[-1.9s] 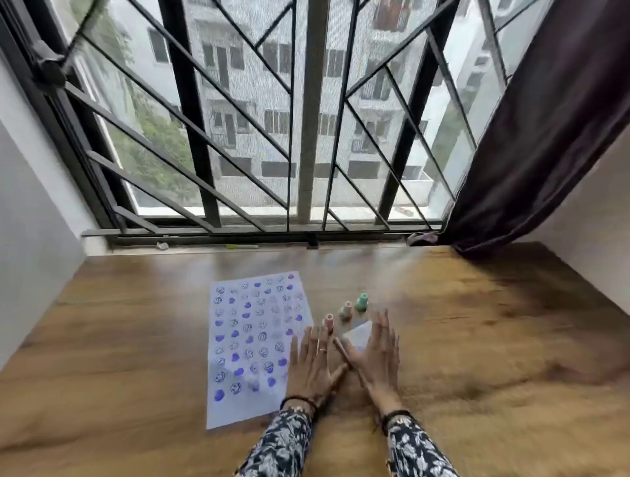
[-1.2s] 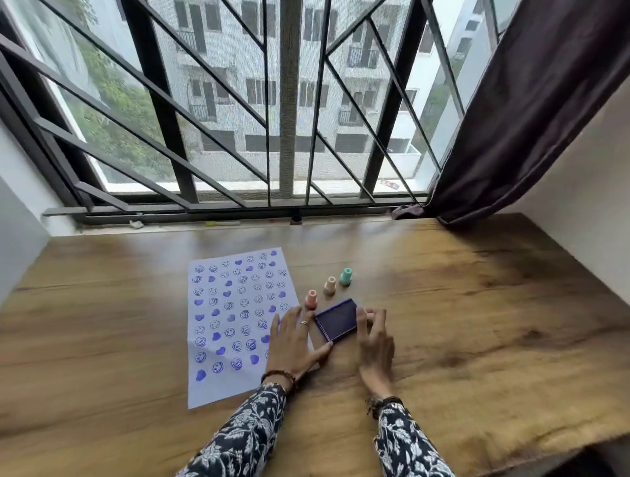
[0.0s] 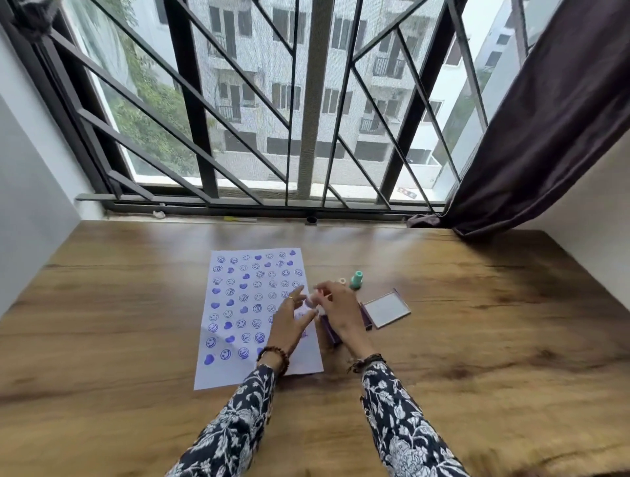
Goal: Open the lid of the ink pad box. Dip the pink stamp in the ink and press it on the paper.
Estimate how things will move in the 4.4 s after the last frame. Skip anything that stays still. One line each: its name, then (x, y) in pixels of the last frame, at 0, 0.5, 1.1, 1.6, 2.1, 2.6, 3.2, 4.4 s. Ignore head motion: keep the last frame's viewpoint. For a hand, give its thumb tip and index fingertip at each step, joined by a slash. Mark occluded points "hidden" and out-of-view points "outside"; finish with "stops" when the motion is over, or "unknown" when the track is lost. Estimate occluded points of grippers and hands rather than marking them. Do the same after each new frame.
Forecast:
pink stamp: (314, 299) (335, 307) (342, 325) (340, 324) (339, 324) (338, 320) (296, 341) (318, 322)
pink stamp cap: (308, 302) (327, 309) (320, 314) (319, 316) (318, 317) (286, 307) (270, 320) (297, 316)
left hand: (316, 308)/(307, 286) (327, 322)/(327, 306) (323, 318)/(322, 314) (320, 318)/(320, 315) (322, 321)/(320, 317) (289, 312)/(288, 308) (276, 321)/(275, 321) (297, 327)/(296, 312)
right hand: (317, 293)/(315, 290) (339, 297)/(335, 305) (342, 320)/(340, 320) (340, 317)/(343, 320) (342, 324)/(339, 325) (335, 316)/(338, 318) (292, 338)/(295, 337) (316, 320)/(318, 313)

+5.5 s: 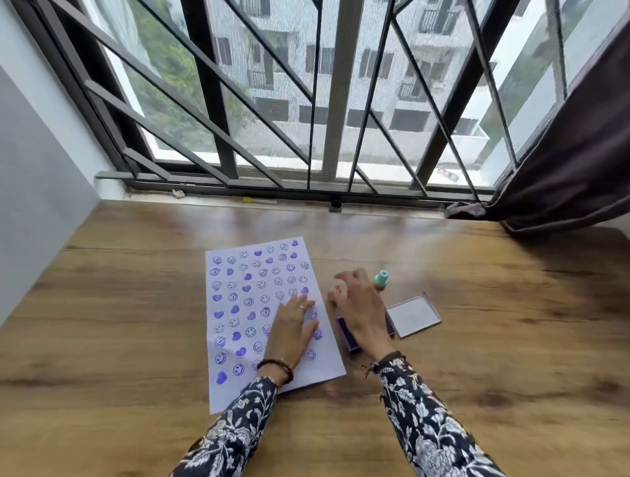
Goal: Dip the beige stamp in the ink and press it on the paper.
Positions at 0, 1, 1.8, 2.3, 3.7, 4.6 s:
beige stamp: hidden (364, 309) (358, 328) (357, 322) (338, 330) (359, 308)
beige stamp cap: hidden (354, 311) (338, 315) (304, 315) (318, 324) (352, 308)
left hand: (313, 318)/(312, 299) (357, 319)/(351, 303) (338, 323)/(337, 310) (306, 318)/(306, 303) (320, 332)/(321, 318) (353, 319)/(355, 305)
right hand: (337, 283)/(337, 276) (373, 300)/(360, 310) (358, 320)/(361, 327) (359, 320)/(362, 326) (331, 332)/(332, 328) (360, 305)/(361, 303)

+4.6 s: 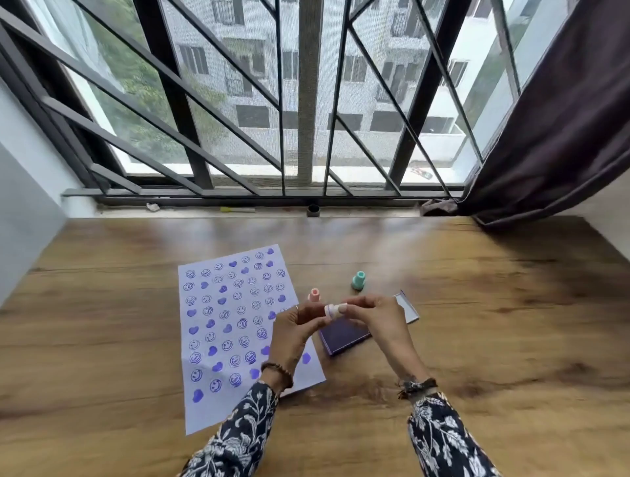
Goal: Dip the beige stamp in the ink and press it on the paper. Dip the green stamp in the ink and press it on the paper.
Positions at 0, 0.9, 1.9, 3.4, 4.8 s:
beige stamp: (336, 311) (330, 294) stops
green stamp: (358, 280) (354, 289) (344, 331) (193, 415) (271, 354)
green stamp cap: hidden (347, 290) (310, 325) (184, 369) (259, 355)
left hand: (330, 322)/(331, 308) (328, 314)/(330, 301) (312, 331)/(310, 322) (182, 371)/(183, 359) (260, 360)/(265, 350)
right hand: (335, 308)/(337, 305) (356, 290)/(354, 280) (342, 325)/(345, 325) (192, 407)/(198, 394) (273, 359)/(268, 347)

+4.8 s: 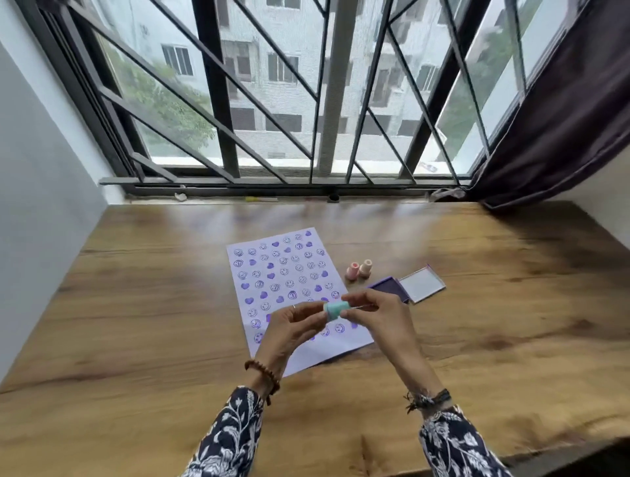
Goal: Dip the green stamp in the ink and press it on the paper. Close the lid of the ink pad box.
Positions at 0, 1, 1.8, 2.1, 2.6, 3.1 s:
white ink pad lid: (421, 285) (421, 285) (412, 293) (385, 299) (376, 299) (372, 295)
green stamp: (338, 310) (382, 263) stops
left hand: (327, 315)/(331, 307) (371, 318)/(353, 288) stops
right hand: (341, 313)/(339, 302) (406, 263)/(403, 256) (415, 285)/(419, 282) (374, 316)/(381, 299) (375, 307)/(390, 285) (371, 304)/(385, 281)

